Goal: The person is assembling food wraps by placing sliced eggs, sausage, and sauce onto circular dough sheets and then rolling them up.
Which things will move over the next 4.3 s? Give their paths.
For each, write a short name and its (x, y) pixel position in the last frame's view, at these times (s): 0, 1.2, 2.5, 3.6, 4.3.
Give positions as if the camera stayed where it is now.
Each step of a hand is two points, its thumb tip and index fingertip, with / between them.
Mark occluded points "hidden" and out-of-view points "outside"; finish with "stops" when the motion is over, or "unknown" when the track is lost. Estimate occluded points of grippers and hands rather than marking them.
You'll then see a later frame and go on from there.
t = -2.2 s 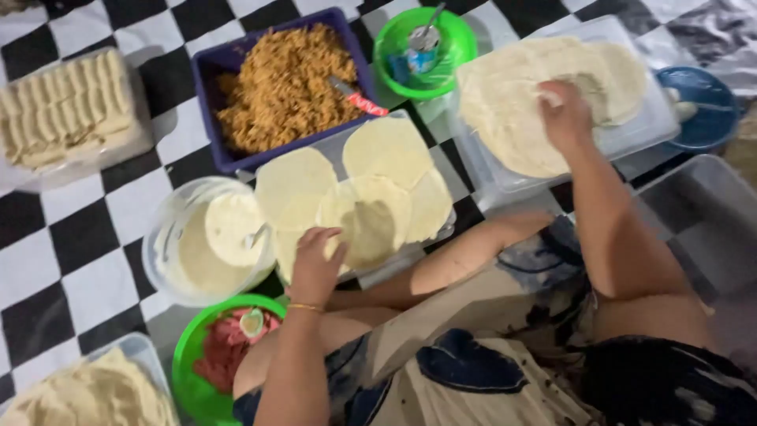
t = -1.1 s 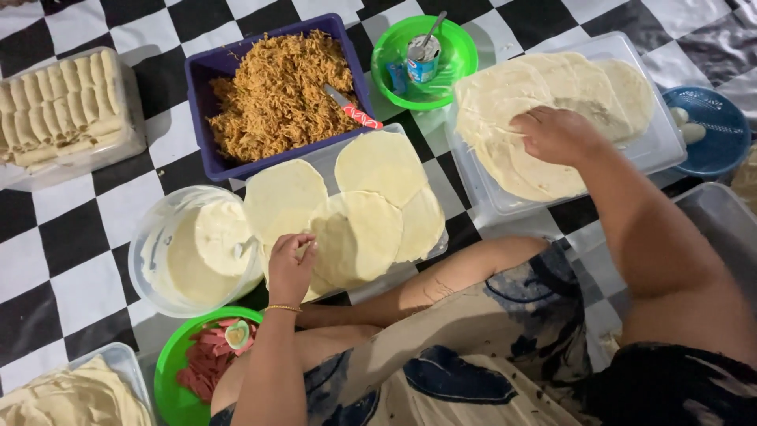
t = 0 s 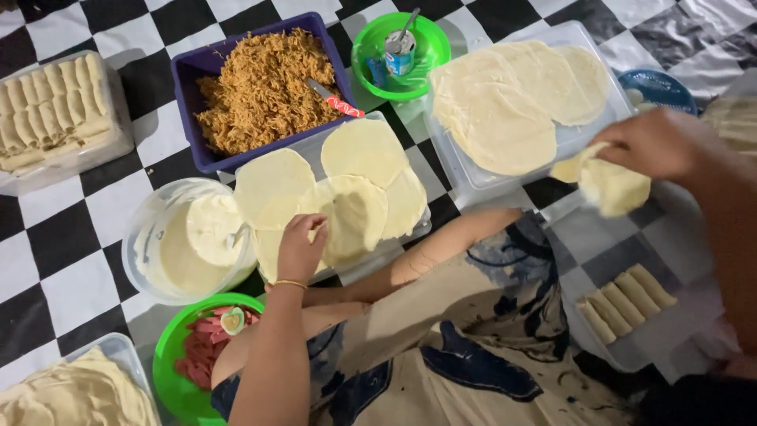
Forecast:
round dough sheet: (608, 181) (316, 176) stops
red-handled knife: (335, 101) (335, 101) (356, 82) (336, 211) (323, 214)
boiled egg piece: (233, 319) (233, 319) (227, 321) (304, 212) (312, 216)
left hand: (323, 227)/(326, 220) (292, 154)/(286, 152) (234, 323)/(218, 319) (305, 219)/(294, 199) (316, 222)/(309, 202)
right hand: (598, 153)/(592, 147) (316, 141)/(319, 141) (361, 86)/(358, 82) (341, 224)/(325, 206) (336, 225)/(317, 207)

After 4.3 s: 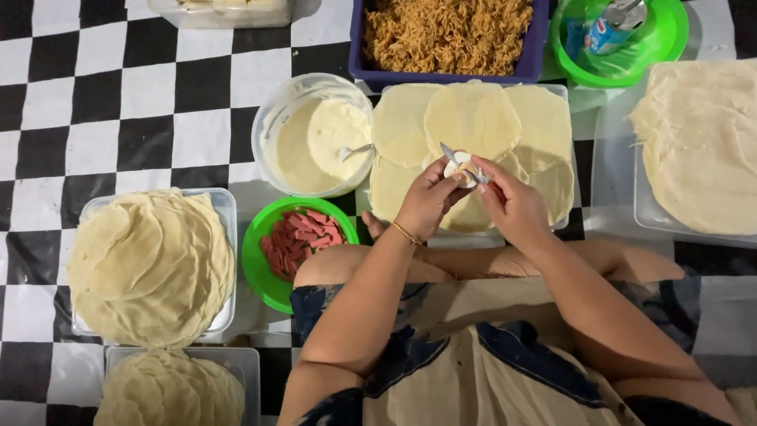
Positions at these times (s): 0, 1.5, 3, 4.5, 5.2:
red-handled knife: (468, 170) (479, 194) (433, 158) (402, 157) (396, 142)
boiled egg piece: (460, 168) (418, 166) (431, 154) (391, 141) (392, 136)
left hand: (460, 175)/(459, 151) (424, 164)/(419, 152) (431, 158)/(434, 139) (390, 146)/(389, 129) (392, 141)/(392, 124)
right hand: (484, 188)/(475, 162) (476, 208)/(482, 195) (450, 172)/(440, 147) (418, 172)/(404, 147) (408, 156)/(399, 131)

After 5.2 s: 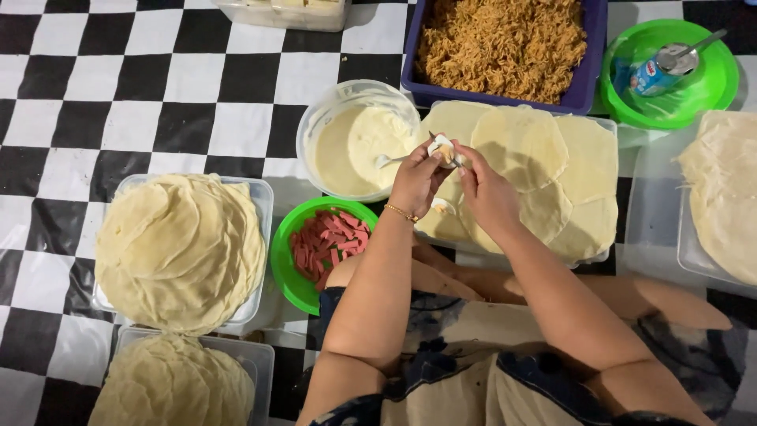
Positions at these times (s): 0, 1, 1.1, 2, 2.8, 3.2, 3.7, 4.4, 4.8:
red-handled knife: (452, 155) (471, 158) (461, 151) (472, 146) (525, 169) (515, 157) (509, 153) (609, 163) (597, 168)
boiled egg piece: (441, 149) (429, 151) (441, 147) (459, 149) (486, 147) (501, 145) (502, 151) (532, 142) hidden
left hand: (439, 154)/(440, 138) (429, 155)/(428, 139) (440, 155)/(438, 133) (445, 146)/(456, 134) (499, 175)/(511, 154) (496, 153)/(503, 131) (496, 150)/(504, 133) (545, 144)/(544, 142) (583, 170)/(577, 159)
right hand: (462, 170)/(455, 145) (475, 166)/(468, 161) (473, 167)/(463, 153) (482, 161)/(483, 139) (540, 174)/(533, 170) (525, 175)/(514, 154) (525, 172)/(519, 147) (621, 176)/(608, 154) (608, 180)/(603, 162)

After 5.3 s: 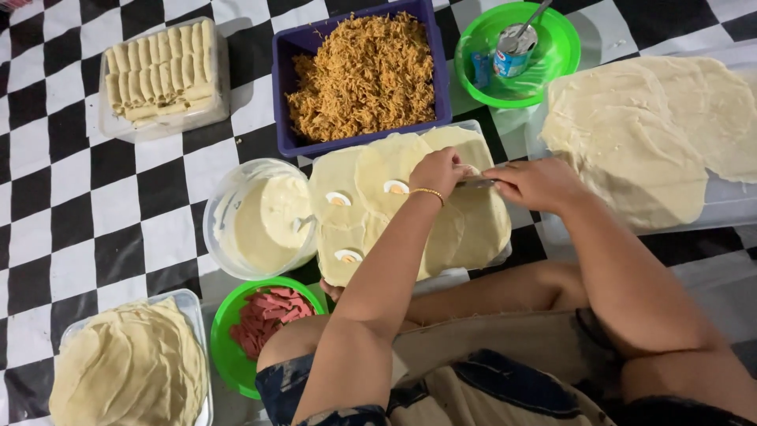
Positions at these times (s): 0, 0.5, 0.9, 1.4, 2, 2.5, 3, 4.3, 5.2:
red-handled knife: (483, 182) (513, 165) (484, 164) (450, 162) (421, 138) (437, 88) (430, 99) stops
pink sausage strip: hidden hidden hidden hidden hidden hidden hidden (248, 326) (269, 194)
left hand: (470, 171)/(457, 168) (482, 231)/(490, 213) (478, 242)/(484, 212) (305, 313)/(281, 302) (295, 312)/(291, 303) (303, 314)/(296, 305) (296, 320)/(294, 309) (234, 332)/(226, 325) (255, 198)/(243, 195)
right hand: (498, 183)/(487, 173) (536, 169)/(519, 158) (538, 167)/(525, 154) (473, 172)/(462, 143) (436, 141)/(427, 125) (457, 96)/(451, 76) (446, 110)/(445, 99) (312, 312)/(318, 306) (335, 228)/(337, 216)

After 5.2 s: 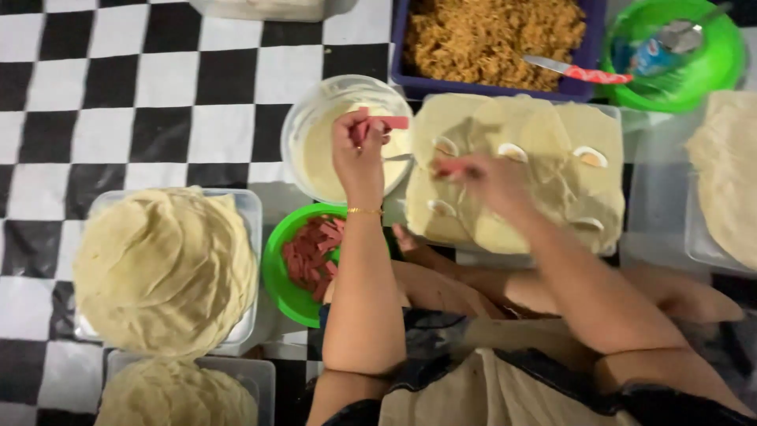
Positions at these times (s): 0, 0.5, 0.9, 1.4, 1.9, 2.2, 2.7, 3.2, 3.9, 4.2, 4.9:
pink sausage strip: (389, 122) (445, 156) stops
pink sausage strip: (452, 167) (515, 158) stops
pink sausage strip: hidden (574, 147) (592, 162) (592, 162) (583, 167) stops
pink sausage strip: hidden hidden (441, 169) (444, 219) (437, 219) stops
pink sausage strip: hidden hidden (607, 185) (576, 230) (585, 233) stops
metal spoon: (397, 157) (397, 157) (397, 157) (397, 157) (397, 157) (397, 157) (397, 157) (397, 157) (397, 157) (397, 157) (377, 173)
left hand: (374, 122)/(361, 114) (449, 146)/(442, 147) (435, 175)/(437, 170) (446, 219)/(431, 204) (335, 255)/(330, 242) (330, 267)/(324, 251) (502, 211)/(496, 207) (444, 160)/(444, 150) (439, 148)/(437, 144) (407, 140)/(403, 138) (275, 135)/(266, 125)
right hand: (442, 181)/(443, 169) (578, 156)/(576, 146) (609, 185)/(605, 179) (571, 211)/(569, 209) (588, 178)/(587, 165) (598, 191)/(600, 176) (516, 218)/(517, 207) (593, 169)/(594, 164) (525, 146)/(525, 138) (391, 101)/(391, 98) (390, 158)/(392, 152)

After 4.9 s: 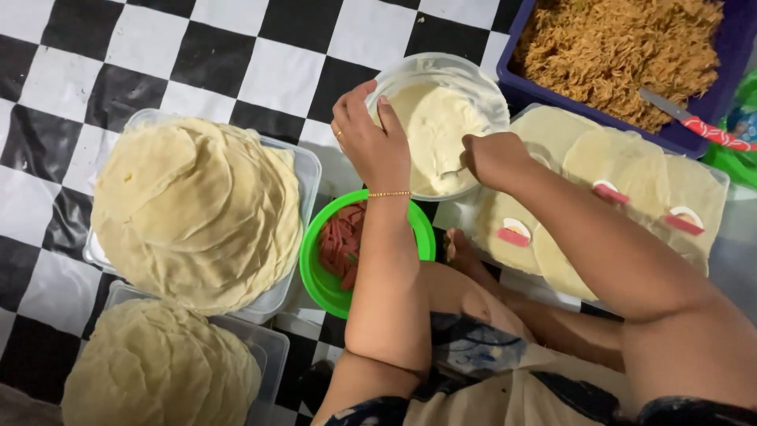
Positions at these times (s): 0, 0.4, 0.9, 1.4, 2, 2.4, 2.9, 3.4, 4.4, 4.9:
metal spoon: (454, 170) (456, 182) (592, 166) (600, 152) (435, 179) (455, 184) (639, 200) (481, 152) (522, 186) (723, 231)
left hand: (380, 102)/(374, 89) (381, 102)/(379, 88) (388, 102)/(386, 96) (387, 103)/(386, 98) (382, 100)/(381, 93) (386, 102)/(383, 93) (395, 101)/(397, 90) (396, 103)/(391, 95) (387, 104)/(385, 92) (398, 104)/(399, 97)
right hand: (469, 157)/(470, 151) (487, 177)/(483, 190) (604, 184)/(608, 176) (625, 176)/(625, 169) (453, 174)/(461, 175) (486, 191)/(483, 187) (673, 227)/(669, 219) (516, 155)/(517, 154) (554, 200)/(551, 196) outside

